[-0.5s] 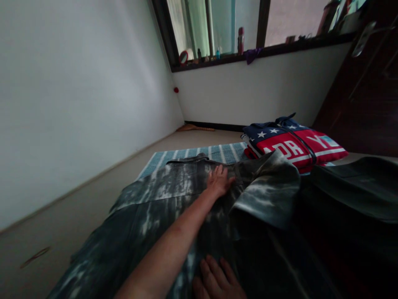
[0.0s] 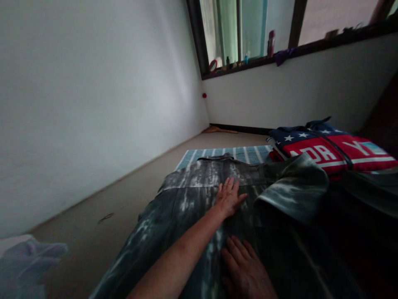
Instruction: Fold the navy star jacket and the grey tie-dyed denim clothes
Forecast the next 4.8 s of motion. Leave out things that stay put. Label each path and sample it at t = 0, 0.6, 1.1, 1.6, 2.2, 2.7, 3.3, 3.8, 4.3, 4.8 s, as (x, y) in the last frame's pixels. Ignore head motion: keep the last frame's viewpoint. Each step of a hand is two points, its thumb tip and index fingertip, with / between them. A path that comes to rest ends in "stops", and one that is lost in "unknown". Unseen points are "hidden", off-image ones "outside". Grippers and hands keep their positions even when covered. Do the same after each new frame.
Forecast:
grey tie-dyed denim jacket: (208, 224) (208, 224) (208, 224) (208, 224) (214, 251) (214, 252) (211, 251) (207, 258) (207, 259) (206, 251)
left hand: (246, 195)/(238, 183) (217, 220)/(210, 205) (206, 242)/(198, 224) (207, 242)/(200, 223) (209, 245)/(201, 225) (223, 281)/(215, 246) outside/(237, 273) outside/(249, 262) (272, 298)/(252, 254) (274, 288)/(253, 244)
right hand: (219, 279)/(218, 253) (231, 277)/(223, 254) (235, 265)/(237, 242) (283, 254)/(285, 240) (322, 253)/(316, 251) (317, 249)/(316, 250) (319, 259)/(324, 246) (325, 274)/(324, 256) (326, 274)/(324, 256) (323, 271)/(321, 254)

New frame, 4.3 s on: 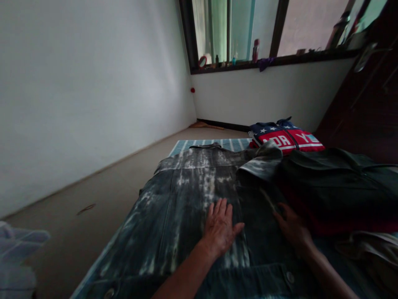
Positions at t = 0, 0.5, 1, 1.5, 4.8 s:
grey tie-dyed denim jacket: (200, 212) (200, 208) (199, 205) (199, 205) (195, 196)
left hand: (243, 224)/(232, 206) (245, 220)/(233, 202) (251, 217)/(238, 198) (250, 216)/(237, 198) unknown
right hand: (276, 211)/(277, 205) (275, 210)/(276, 204) (275, 210)/(275, 204) (262, 189)/(257, 175) (226, 226)/(221, 219)

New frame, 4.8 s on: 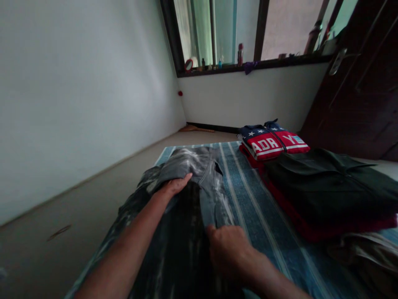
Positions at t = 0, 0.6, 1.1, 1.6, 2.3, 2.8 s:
grey tie-dyed denim jacket: (183, 212) (180, 215) (181, 222) (180, 225) (179, 229) (181, 229)
right hand: (217, 248)/(212, 238) (202, 268)/(199, 254) (241, 228)/(238, 229) (252, 273)/(244, 248) outside outside

